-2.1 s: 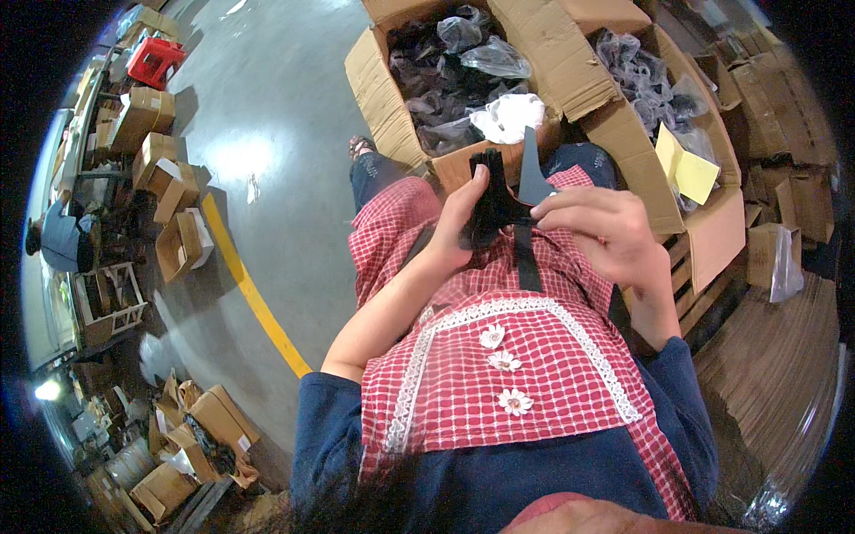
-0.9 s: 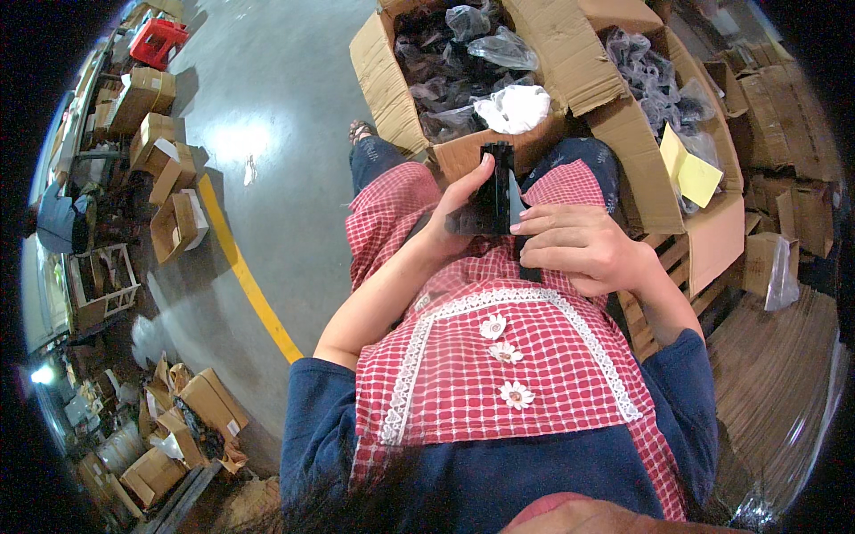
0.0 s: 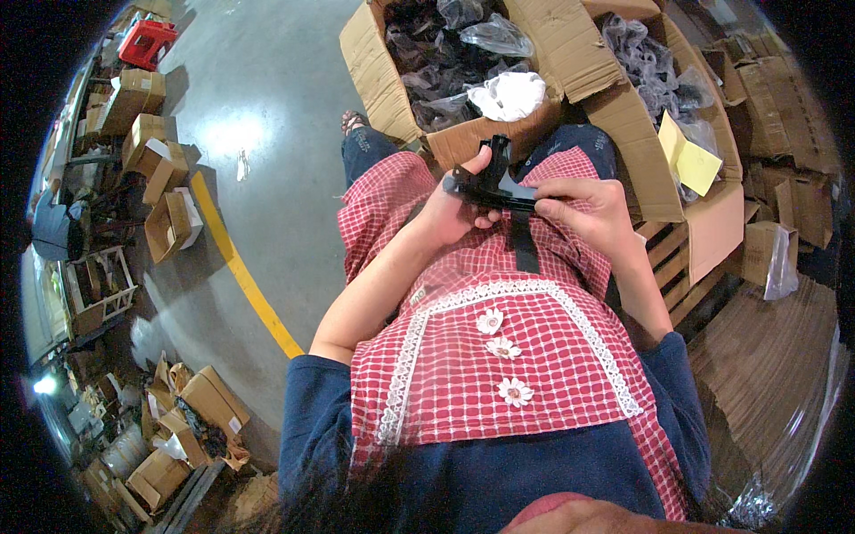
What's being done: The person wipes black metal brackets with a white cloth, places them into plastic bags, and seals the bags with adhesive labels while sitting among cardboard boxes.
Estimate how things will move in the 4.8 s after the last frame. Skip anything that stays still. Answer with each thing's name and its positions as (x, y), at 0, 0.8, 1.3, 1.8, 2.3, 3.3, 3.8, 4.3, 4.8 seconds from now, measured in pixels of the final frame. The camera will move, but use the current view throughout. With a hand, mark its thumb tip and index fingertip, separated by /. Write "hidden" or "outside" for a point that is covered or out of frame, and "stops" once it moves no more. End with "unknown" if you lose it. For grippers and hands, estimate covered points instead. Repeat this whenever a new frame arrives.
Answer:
black metal bracket set: (494, 188) (511, 203) (561, 187) (584, 179) (567, 184) (598, 184) (566, 170) (527, 174) (533, 195)
clear plastic bag: (498, 36) (498, 36) (498, 36) (498, 36) (496, 29) (431, 72) (489, 60) (515, 113) (570, 148)
left hand: (481, 149)/(505, 182) (503, 224)/(515, 175) (519, 185)/(529, 166) (495, 149)/(500, 145) (481, 27)/(481, 11) (407, 70)/(408, 64) (452, 50)/(450, 33) (458, 63)/(438, 46) (568, 131)/(548, 125)
right hand: (544, 207)/(540, 191) (526, 192)/(506, 138) (577, 183)/(578, 166) (603, 192)/(598, 176) (594, 200)/(590, 182) (616, 192)/(606, 181) (605, 165)/(601, 85) (553, 170)/(560, 143) (558, 188)/(560, 159)

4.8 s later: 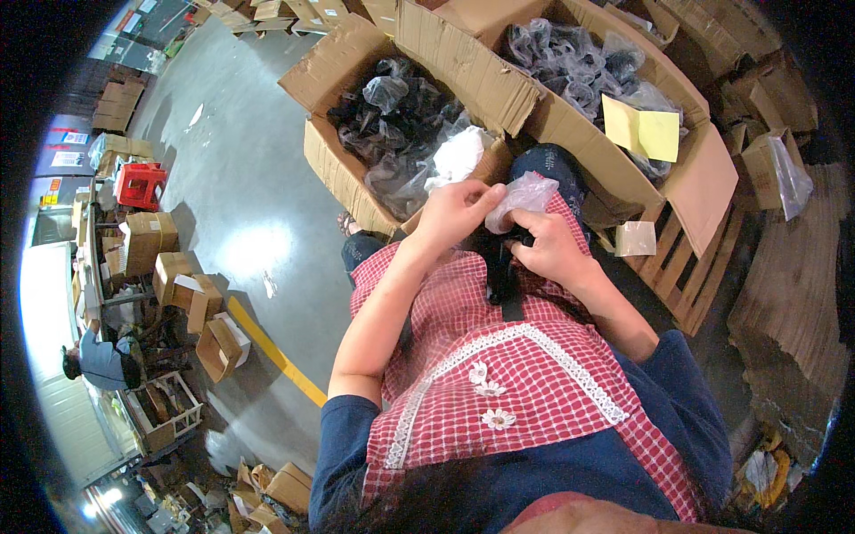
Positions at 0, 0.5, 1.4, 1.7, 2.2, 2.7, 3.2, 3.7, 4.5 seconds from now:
black metal bracket set: (497, 256) (527, 249) (527, 212) (526, 223) (543, 228) (562, 220) (533, 236) (544, 265) (531, 271)
clear plastic bag: (521, 200) (491, 180) (517, 233) (531, 241) (530, 249) (543, 258) (533, 280) (553, 273) (574, 240)
left hand: (501, 199)/(489, 197) (451, 165)/(443, 164) (476, 195)/(477, 201) (499, 214)/(494, 207) (495, 218)/(491, 206) (508, 243)/(505, 228) (525, 264)/(523, 254) (542, 299)/(550, 286) (521, 220)/(528, 217)
right hand: (513, 243)/(505, 221) (551, 239)/(544, 214) (567, 224)/(554, 212) (570, 222)/(553, 209) (554, 237)/(543, 218) (583, 205)/(571, 185) (560, 244)/(539, 208) (586, 243)/(577, 238) (538, 296)/(524, 256)

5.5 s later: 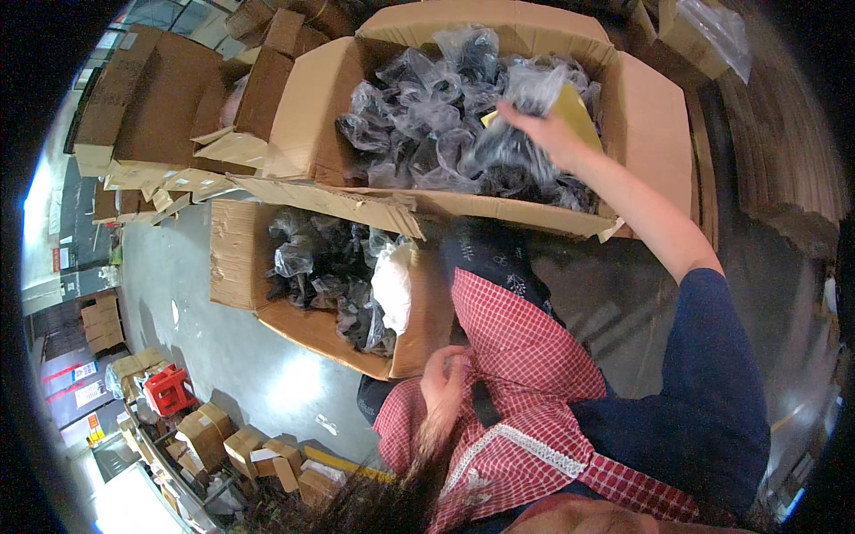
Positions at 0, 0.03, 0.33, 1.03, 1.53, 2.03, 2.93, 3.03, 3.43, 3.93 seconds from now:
black metal bracket set: (514, 144) (522, 135) (548, 114) hidden hidden (608, 159) (654, 155) (655, 179) (613, 164) (612, 144)
clear plastic bag: (521, 127) (530, 118) (552, 102) (582, 141) (516, 338) (606, 156) (649, 148) (649, 174) (611, 161) (610, 143)
yellow-backed label sheet: (577, 115) (577, 115) (577, 115) (497, 119) (437, 368) (428, 377) (443, 370) (446, 371) stops
left hand: (457, 361)/(458, 354) (453, 358)/(453, 352) (448, 362)/(445, 354) (448, 357)/(429, 337) (418, 361)/(412, 359) (406, 377)/(401, 369) (428, 367)/(424, 361) (431, 370)/(427, 364) (435, 370)/(430, 361) (439, 373)/(434, 367)
right hand: (499, 110)/(505, 100) (508, 99)/(516, 88) (541, 78)/(545, 76) (571, 159)/(568, 129) (504, 338)/(489, 315) (590, 135)/(591, 125) (628, 131)/(624, 121) (620, 155)/(614, 145) (588, 141)/(587, 125) (590, 137)/(594, 123)

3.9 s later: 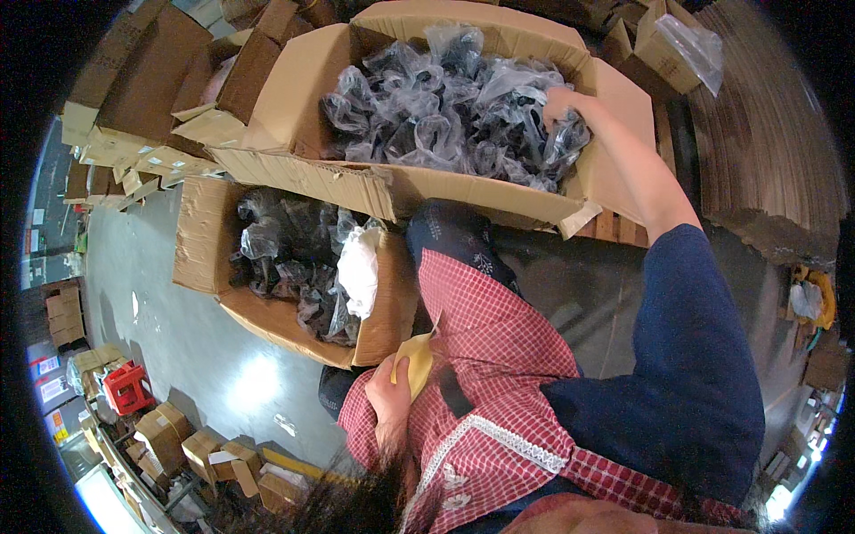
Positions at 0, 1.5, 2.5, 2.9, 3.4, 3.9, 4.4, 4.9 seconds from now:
black metal bracket set: (572, 138) (608, 220) (535, 364) (530, 392) (534, 394) (536, 357) (540, 363) (541, 392)
clear plastic bag: (570, 136) (600, 219) (532, 360) (527, 384) (531, 386) (533, 352) (534, 360) (536, 387)
yellow-backed label sheet: (415, 363) (402, 386) (419, 444) (394, 438) (404, 438) (436, 439) (446, 428) (402, 424)
bagged black bracket: (528, 131) (521, 197) (429, 378) (426, 411) (438, 416) (433, 382) (454, 379) (420, 387)
left hand: (403, 361)/(398, 356) (364, 365)/(383, 366) (397, 366)/(419, 338) (394, 380)/(427, 351) (386, 368)/(407, 331) (385, 373)/(413, 359) (419, 363)/(437, 352) (404, 354)/(408, 322)
right hand: (551, 131)/(555, 118) (547, 186)/(529, 157) (452, 346)/(438, 316) (440, 363)/(432, 343) (472, 370)/(437, 344) (468, 312)/(443, 288) (458, 346)/(452, 325) (465, 387)/(424, 340)

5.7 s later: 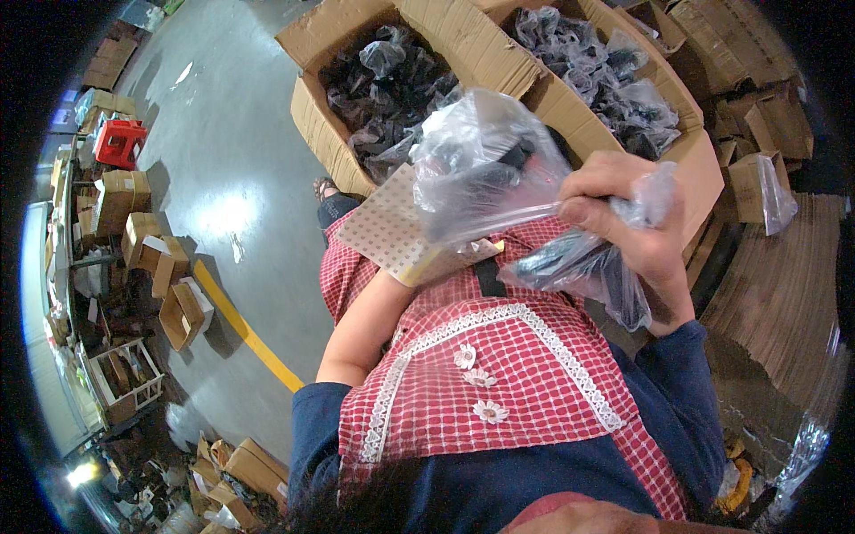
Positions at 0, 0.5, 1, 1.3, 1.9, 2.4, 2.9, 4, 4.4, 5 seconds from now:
black metal bracket set: (585, 264) (641, 270) (570, 298) (588, 271) (695, 193) (682, 194) (642, 153) (642, 145) (649, 141) hidden
clear plastic bag: (594, 260) (645, 259) (567, 300) (584, 274) (695, 195) (681, 195) (646, 151) (644, 142) (651, 137) hidden
yellow-backed label sheet: (418, 234) (418, 230) (446, 223) (469, 248) (499, 233) (503, 233) (494, 231) (460, 246) (448, 223) (404, 220)
bagged black bracket: (484, 171) (510, 171) (504, 160) (533, 151) (653, 133) (638, 140) (630, 130) (630, 130) hidden hidden
right hand: (570, 210)/(574, 196) (629, 185)/(603, 116) (492, 238)/(493, 193) (531, 208)/(538, 182) (672, 168)/(667, 157) (672, 167)/(649, 144) (652, 136)/(650, 124) (653, 141)/(651, 124) (616, 157)/(626, 133) (477, 228)/(461, 199)

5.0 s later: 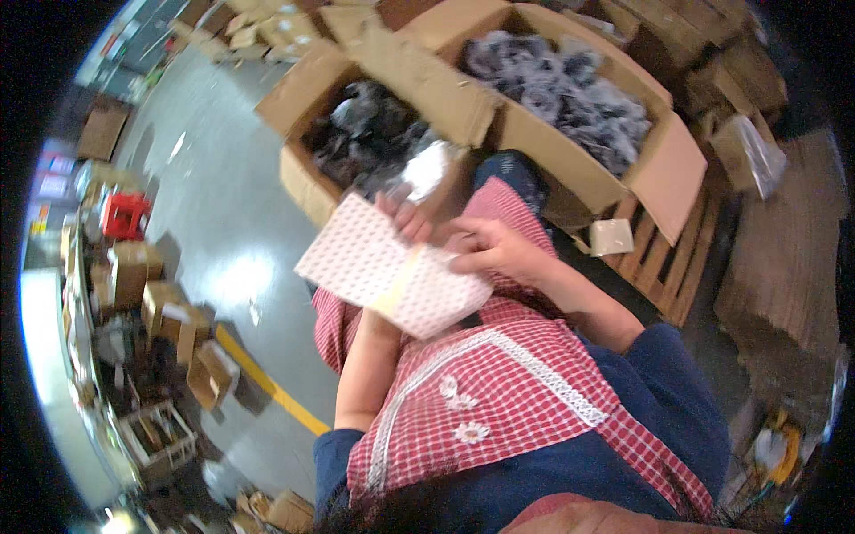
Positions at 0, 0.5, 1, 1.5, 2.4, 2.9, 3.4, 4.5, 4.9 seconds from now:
yellow-backed label sheet: (391, 270) (477, 165) (473, 236) (446, 276) (441, 269) (455, 271) (454, 281) (459, 276) (461, 268)
left hand: (379, 196)/(409, 187) (352, 256)/(360, 247) (447, 250)/(452, 215) (421, 249)/(452, 251) (422, 251)/(450, 240) (421, 252)/(406, 218) (430, 255)/(426, 242) (429, 248)/(429, 240) (426, 247)/(428, 239)
right hand: (457, 266)/(440, 241) (530, 177)/(522, 147) (499, 204)/(470, 205) (455, 265)/(422, 217) (444, 257)/(416, 208) (467, 247)/(456, 218) (454, 263)/(456, 246) (463, 237)/(472, 218) (483, 233)/(494, 216)

